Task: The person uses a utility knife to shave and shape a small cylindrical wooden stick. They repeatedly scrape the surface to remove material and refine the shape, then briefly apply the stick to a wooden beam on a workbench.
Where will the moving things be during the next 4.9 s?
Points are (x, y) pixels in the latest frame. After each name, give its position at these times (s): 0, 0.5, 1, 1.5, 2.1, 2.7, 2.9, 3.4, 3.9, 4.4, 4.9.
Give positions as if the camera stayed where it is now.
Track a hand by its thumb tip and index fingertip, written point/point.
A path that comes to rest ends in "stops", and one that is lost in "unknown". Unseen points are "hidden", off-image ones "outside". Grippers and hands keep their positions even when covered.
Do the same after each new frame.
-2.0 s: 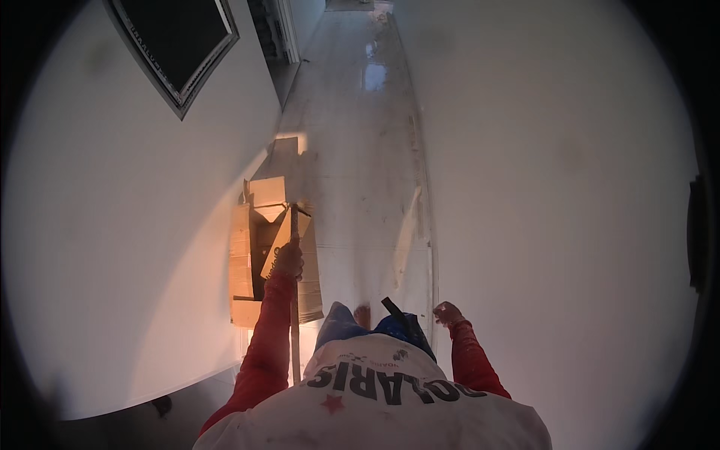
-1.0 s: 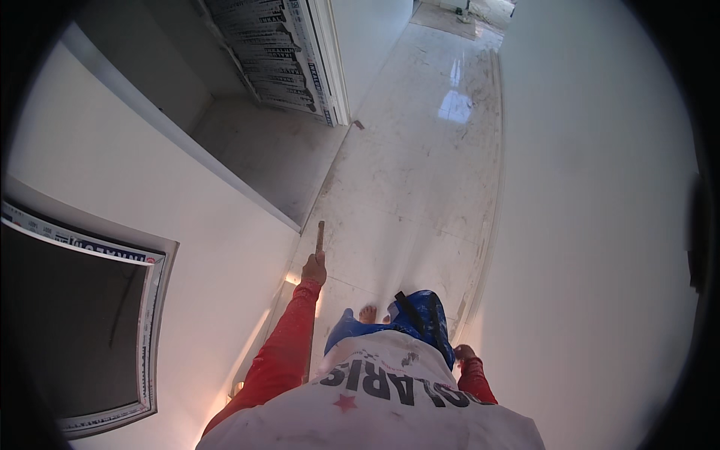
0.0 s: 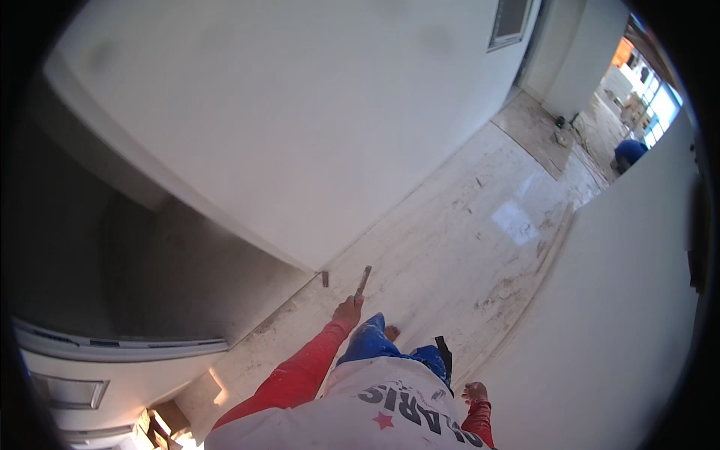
wooden stick: (362, 285) (471, 146) (521, 106) (539, 72) (528, 54) (496, 36) (479, 37) (445, 37) (418, 33) (401, 53) (395, 41)
left hand: (363, 294)/(354, 301) (471, 140)/(461, 151) (524, 103)/(521, 111) (542, 71)/(538, 78) (533, 54)/(532, 61) (502, 37)/(504, 43) (484, 37)/(485, 41) (448, 34)/(451, 41) (420, 30)/(426, 36) (399, 50)/(399, 54) (376, 45)/(381, 49)
right hand: (466, 386)/(465, 386) (548, 260)/(547, 262) (590, 170)/(590, 175) (602, 150)/(603, 155) (570, 85)/(570, 88) (514, 48)/(515, 49) (475, 28)/(474, 28) (450, 34)/(451, 37) (385, 28)/(386, 30) (371, 40)/(371, 42) (338, 46)/(340, 48)

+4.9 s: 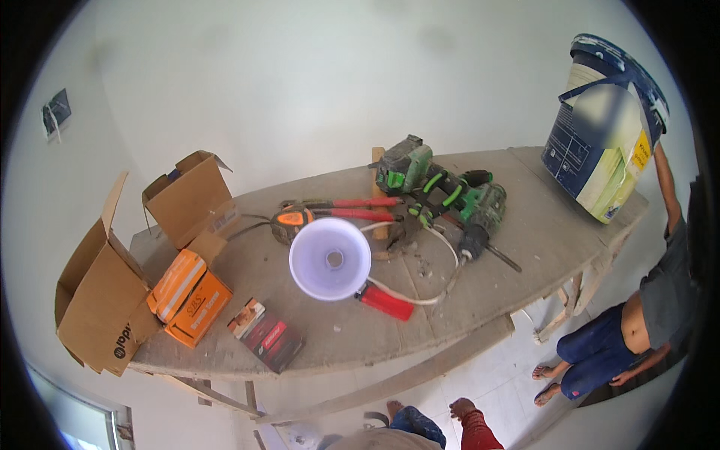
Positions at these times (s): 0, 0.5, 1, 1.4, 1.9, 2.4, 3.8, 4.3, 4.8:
wooden stick: (260, 441) (278, 440) (274, 440) hidden hidden hidden hidden outside outside
green utility knife with dark blade: (314, 204) (314, 204) (314, 204) hidden hidden hidden outside outside outside
left hand: (279, 416)/(275, 418) (285, 449)/outside (284, 445)/(278, 448) (282, 406)/(274, 405) (293, 358)/(288, 356) (292, 355)/(290, 357) (277, 423)/(292, 430) outside unknown
right hand: (447, 408)/(445, 410) (455, 376)/(456, 376) (510, 286)/(501, 285) (326, 186)/(332, 181) (331, 184)/(335, 177) (329, 191)/(343, 184) outside/(452, 408) outside outside

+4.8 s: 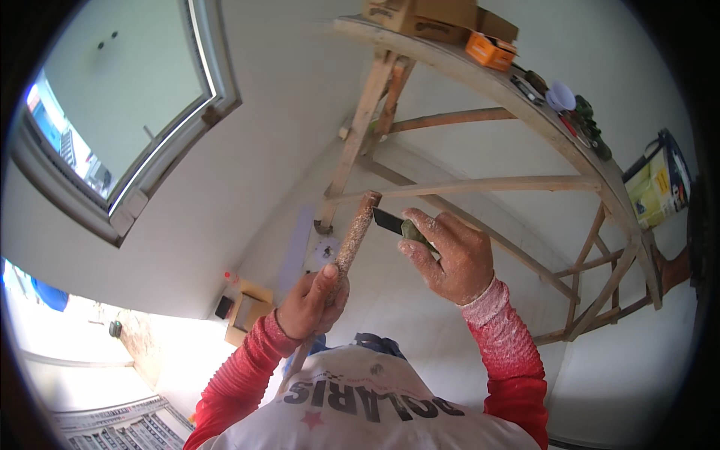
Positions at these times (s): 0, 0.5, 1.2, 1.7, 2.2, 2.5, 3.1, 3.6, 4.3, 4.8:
wooden stick: (352, 242) (273, 260) (257, 266) (237, 275) (237, 280) (234, 279) (238, 290) (231, 287) stops
green utility knife with dark blade: (409, 231) (329, 228) (313, 216) (281, 253) (298, 229) (276, 260) (324, 210) (270, 267) stops
left hand: (327, 263)/(337, 303) (246, 280)/(270, 317) (231, 288)/(251, 329) (212, 293)/(236, 331) (209, 301)/(231, 339) (207, 299)/(230, 336) (208, 311)/(232, 345) (205, 306)/(229, 342) (214, 319)/(225, 335) (217, 316)/(230, 334)
right hand: (403, 247)/(411, 210) (306, 249)/(307, 212) (295, 232)/(301, 200) (258, 270)/(254, 235) (267, 240)/(270, 203) (244, 278)/(240, 241) (278, 237)/(287, 201) (241, 287)/(237, 250) (247, 285)/(242, 245) (247, 290)/(245, 253)

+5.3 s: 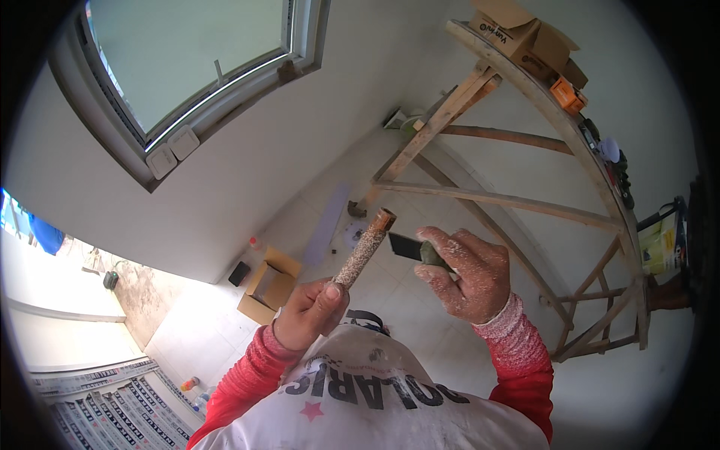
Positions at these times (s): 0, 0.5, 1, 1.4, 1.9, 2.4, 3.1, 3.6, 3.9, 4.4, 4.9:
green utility knife with dark blade: (426, 252) (415, 251) (438, 230) (407, 240) (411, 240) (487, 175) (401, 237) (407, 235) (399, 235) (414, 246) (504, 181)
left hand: (336, 287)/(338, 315) (339, 288)/(341, 317) (329, 279)/(337, 311) (337, 288)/(341, 316) (332, 282)/(340, 313) (333, 277)/(338, 312) (331, 269)/(342, 305) (323, 265)/(340, 302) (329, 270)/(342, 304) (342, 288)/(341, 302) (343, 290)/(345, 311)
right hand: (419, 267)/(427, 226) (409, 268)/(417, 229) (429, 242)/(440, 207) (410, 246)/(421, 217) (408, 258)/(415, 222) (463, 191)/(473, 172) (401, 250)/(408, 219) (404, 250)/(411, 214) (398, 249)/(404, 217) (410, 262)/(418, 226) (478, 194)/(489, 179)

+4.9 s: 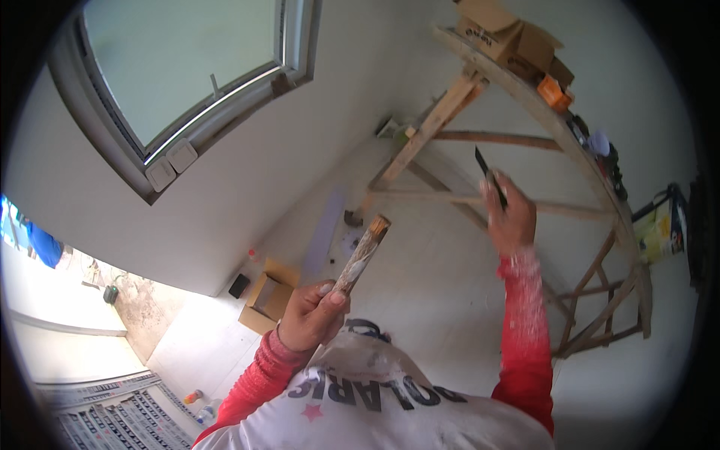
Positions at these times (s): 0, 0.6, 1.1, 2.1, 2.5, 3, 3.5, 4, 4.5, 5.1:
wooden stick: (361, 258) (364, 246) (369, 249) (369, 257) (377, 259) (380, 270) (388, 262) (361, 256) (420, 256) (412, 272)
green utility knife with dark blade: (491, 178) (409, 235) (411, 240) (412, 242) (422, 249) (510, 187) (433, 253) (470, 194) (471, 244) (475, 260)
left hand: (341, 292)/(343, 313) (344, 282)/(348, 310) (343, 276)/(355, 309) (354, 293)/(357, 315) (352, 290)/(364, 306) (352, 299)/(364, 318) (360, 287)/(375, 314) (341, 286)/(353, 304) (394, 288)/(386, 306) (394, 293)/(399, 307)
right hand: (467, 192)/(476, 177) (410, 241)/(420, 213) (406, 260)/(412, 222) (430, 234)/(440, 207) (418, 266)/(424, 232) (494, 180)/(503, 169) (429, 271)/(437, 239) (467, 211)/(472, 198) (465, 255)/(468, 231) (465, 270)/(475, 248)

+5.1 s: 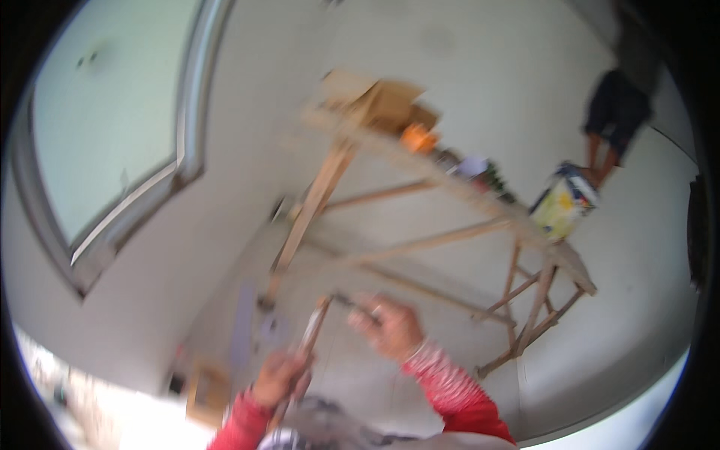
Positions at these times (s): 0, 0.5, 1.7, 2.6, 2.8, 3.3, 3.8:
wooden stick: (312, 332) (315, 329) (303, 321) (303, 322) (301, 322) stops
green utility knife with dark blade: (358, 307) (348, 317) (364, 279) (334, 307) (332, 310) (333, 302) (371, 259)
left hand: (301, 352)/(312, 364) (305, 353)/(315, 363) (290, 345)/(304, 361) (293, 348)/(302, 355) (291, 348)/(302, 358) (287, 344)/(302, 356) (288, 350)/(296, 356)
right hand: (351, 317)/(356, 298) (344, 328)/(349, 306) (356, 287)/(364, 268) (330, 322)/(333, 295) (328, 321)/(334, 301) (332, 317)/(332, 293) (364, 265)/(370, 247)

